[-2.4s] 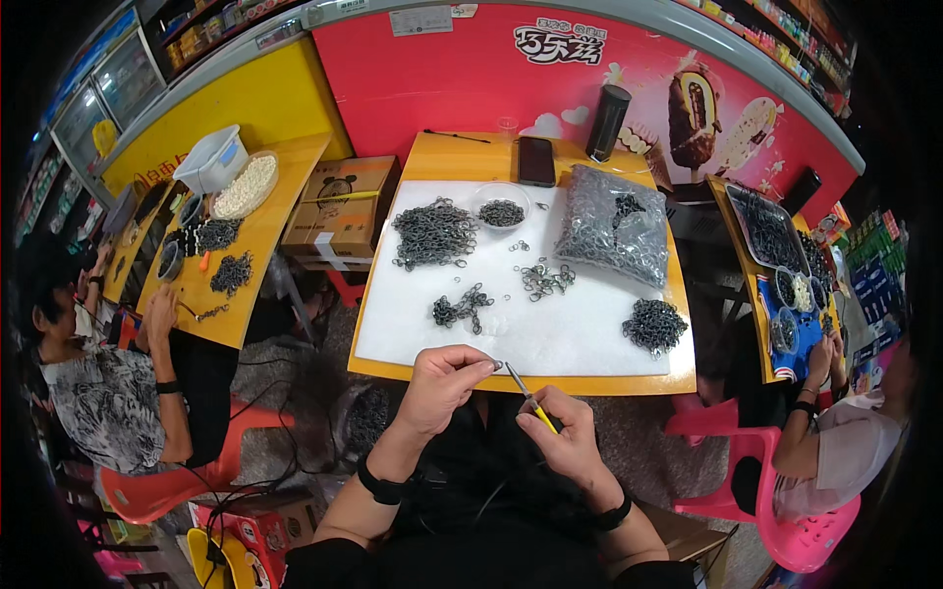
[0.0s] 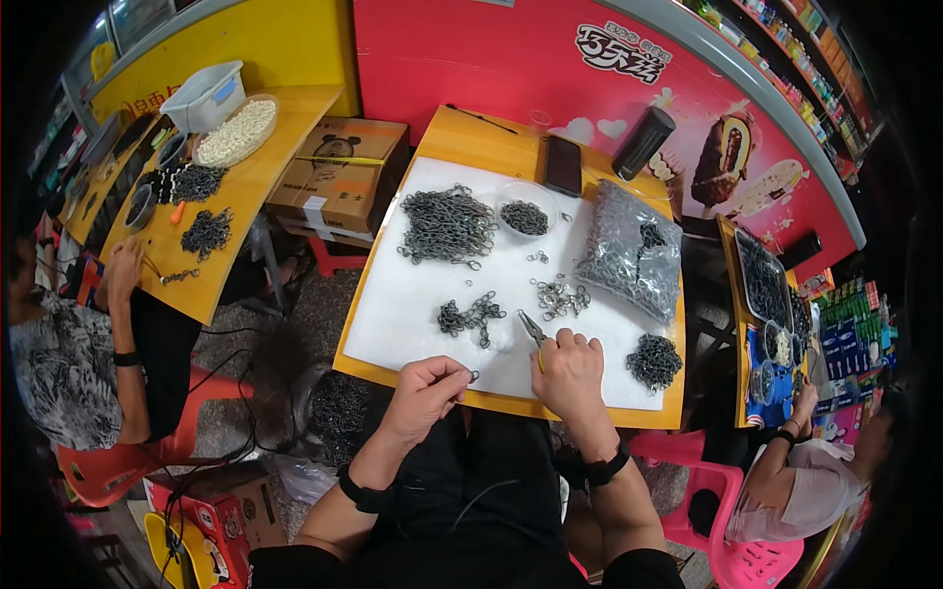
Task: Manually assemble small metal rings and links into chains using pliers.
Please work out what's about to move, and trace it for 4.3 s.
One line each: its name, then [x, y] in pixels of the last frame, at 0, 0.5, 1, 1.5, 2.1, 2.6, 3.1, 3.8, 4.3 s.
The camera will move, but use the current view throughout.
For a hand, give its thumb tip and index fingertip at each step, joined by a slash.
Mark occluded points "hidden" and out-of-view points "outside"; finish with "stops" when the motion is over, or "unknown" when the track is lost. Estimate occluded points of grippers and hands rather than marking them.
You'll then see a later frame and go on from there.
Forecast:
yellow-handled needle-nose pliers: [541, 342] [549, 339] [545, 333] [538, 378] [540, 390] [532, 361] [529, 358] [573, 393] [580, 387]
right hand: [537, 355]/[546, 357] [551, 353]/[554, 355] [554, 350]/[557, 353] [532, 391]/[547, 393] [536, 402]/[545, 402] [550, 379]/[553, 378] [550, 372]/[553, 372] [567, 407]/[578, 407] [579, 401]/[587, 396]

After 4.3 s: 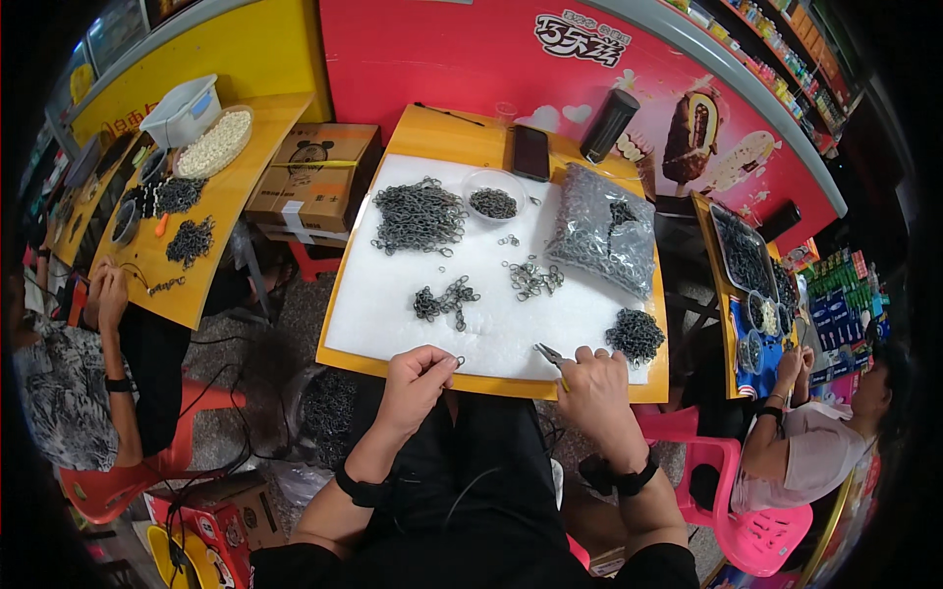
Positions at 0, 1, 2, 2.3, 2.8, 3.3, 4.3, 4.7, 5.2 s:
yellow-handled needle-nose pliers: [561, 365] [509, 396] [496, 402] [501, 406] [559, 339] [556, 329] stops
dark metal link with ring: [458, 361] [463, 361] [469, 359] [470, 368] [470, 368] [466, 364] [471, 370] stops
small metal clasp: hidden hidden hidden hidden hidden [524, 297] [517, 357] [492, 380] [485, 381]
left hand: [453, 354]/[456, 364] [456, 360]/[458, 362] [461, 355]/[475, 354] [462, 369]/[472, 371] [466, 370]/[468, 373] [461, 365]/[460, 364] [462, 372]/[463, 366] unknown
right hand: [562, 379]/[569, 374] [501, 409]/[525, 410] [482, 410]/[505, 418] [485, 415]/[510, 420] [537, 359]/[560, 356] [509, 304]/[528, 299] [520, 352]/[517, 346] [496, 381]/[492, 374] [488, 384]/[485, 375]

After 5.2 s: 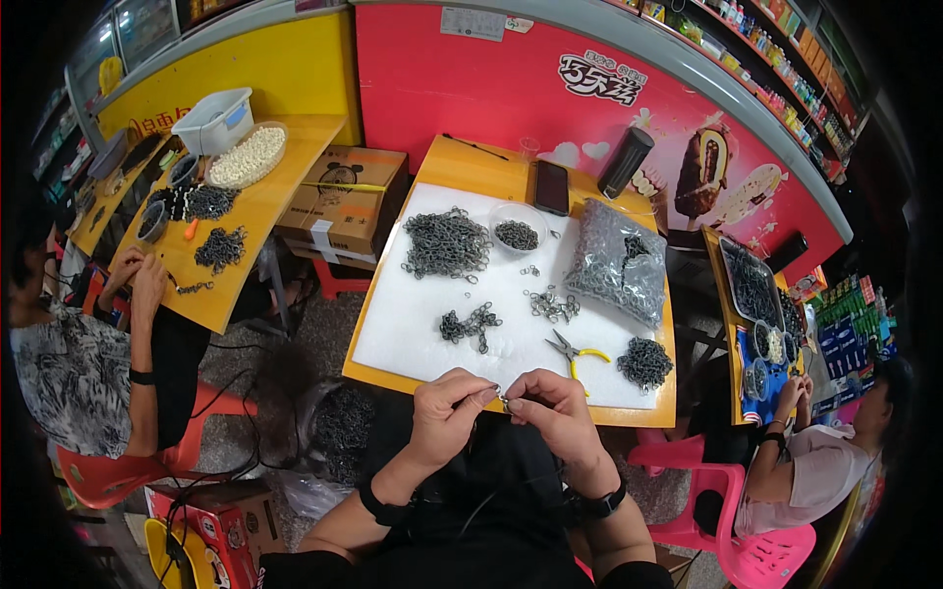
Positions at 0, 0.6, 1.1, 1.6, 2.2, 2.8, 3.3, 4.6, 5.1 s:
yellow-handled needle-nose pliers: [573, 353] [573, 353] [573, 353] [573, 353] [573, 353] [573, 353] [573, 353] [583, 357] [529, 420]
dark metal link with ring: [495, 390] [495, 391] [496, 386] [502, 398] [501, 403] [508, 403] [510, 414] [495, 389] [490, 389]
left hand: [490, 390]/[491, 386] [489, 391]/[491, 386] [490, 389]/[496, 388] [492, 394]/[500, 396] [492, 395]/[503, 406] [499, 399]/[511, 398] [501, 415]/[513, 406] [490, 394]/[495, 391] [485, 392]/[489, 386]
right hand: [508, 402]/[505, 393] [510, 397]/[505, 389] [498, 396]/[498, 389] [519, 389]/[518, 376] [514, 411]/[506, 392] [515, 399]/[515, 385] [514, 407]/[527, 393] [581, 365]/[586, 361] [511, 431]/[532, 434]

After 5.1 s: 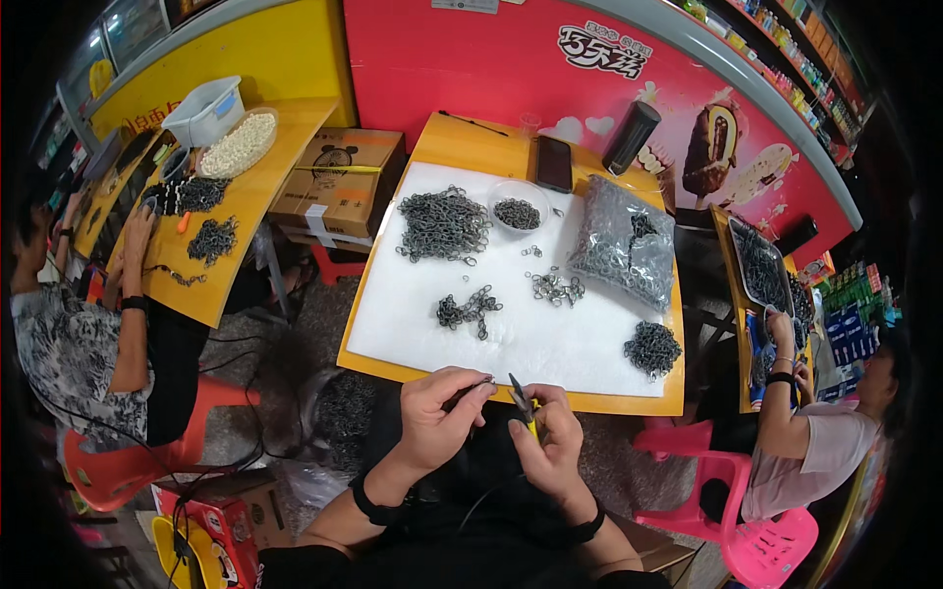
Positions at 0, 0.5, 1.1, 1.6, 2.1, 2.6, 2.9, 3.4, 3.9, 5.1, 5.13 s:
yellow-handled needle-nose pliers: [529, 412] [515, 414] [529, 402] [498, 430] [521, 422] [520, 422] [519, 425] [527, 423] [543, 424] stops
dark metal link with ring: [488, 380] [487, 383] [486, 382] [490, 384] [494, 392] [494, 393] [498, 394] [491, 389] [495, 399] [497, 411] [499, 408]
left hand: [483, 384]/[487, 377] [482, 389]/[489, 380] [480, 384]/[485, 378] [484, 388]/[488, 382] [487, 393]/[494, 384] [488, 393]/[493, 387] [488, 392]/[494, 387] [484, 390]/[489, 388] [483, 398]/[492, 390] [471, 414]/[487, 401] [472, 413]/[488, 401]
right hand: [511, 423]/[533, 426] [504, 418]/[518, 422] [519, 415]/[500, 416] [489, 446]/[489, 446] [506, 424]/[523, 430] [506, 424]/[524, 428] [500, 432]/[519, 437] [507, 435]/[517, 431] [534, 430]/[551, 429] [535, 440]/[561, 440] [533, 443]/[560, 440]

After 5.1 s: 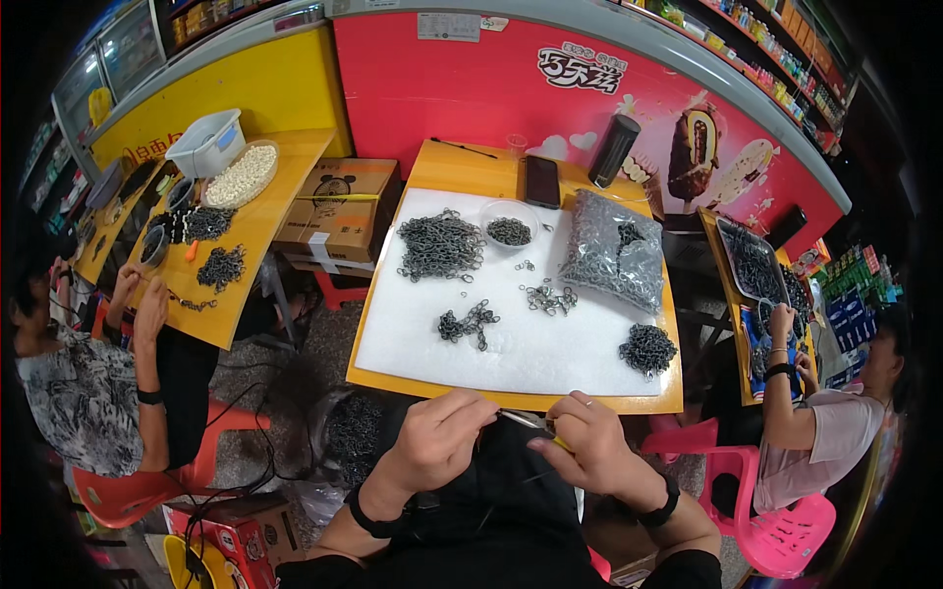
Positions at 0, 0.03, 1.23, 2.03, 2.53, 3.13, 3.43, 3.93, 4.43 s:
yellow-handled needle-nose pliers: [544, 427] [546, 424] [543, 433] [534, 421] [526, 426] [520, 427] [529, 423] [521, 425] [517, 426]
dark metal link with ring: [498, 411] [500, 408] [498, 411] [494, 393] [493, 394] [489, 394] stops
left hand: [474, 415]/[489, 401] [475, 414]/[490, 401] [492, 412]/[494, 410] [484, 395]/[496, 391] [486, 397]/[497, 388] [482, 394]/[495, 395] stops
right hand: [537, 439]/[562, 437] [535, 442]/[561, 437] [533, 452]/[562, 444] [518, 433]/[540, 433] [510, 437]/[535, 439] [504, 441]/[524, 441] [516, 434]/[520, 436] [507, 438]/[523, 434] [498, 446]/[519, 440]

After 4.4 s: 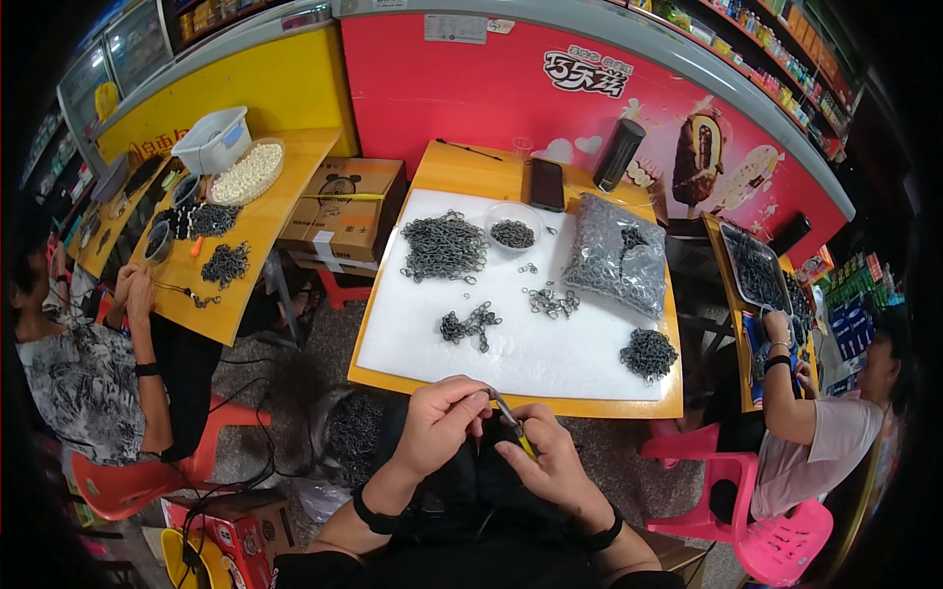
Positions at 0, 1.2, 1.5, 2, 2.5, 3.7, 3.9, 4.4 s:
yellow-handled needle-nose pliers: [517, 427] [549, 385] [576, 355] [565, 358] [568, 342] [559, 350] stops
dark metal link with ring: [488, 390] [472, 358] [481, 265] hidden hidden hidden hidden hidden
dark metal link with ring: hidden hidden hidden hidden [446, 337] [431, 360] [433, 361] [434, 374]
left hand: [480, 393]/[493, 393] [472, 344]/[470, 342] [470, 266]/[470, 264] [440, 297]/[445, 284] [450, 321]/[443, 317] [435, 369]/[432, 348] [440, 371]/[436, 350] [445, 376]/[437, 365]
right hand: [497, 446]/[519, 442] [536, 398]/[557, 397] [559, 366]/[574, 366] [550, 365]/[565, 363] [555, 351]/[568, 355] [548, 360]/[562, 361] stops

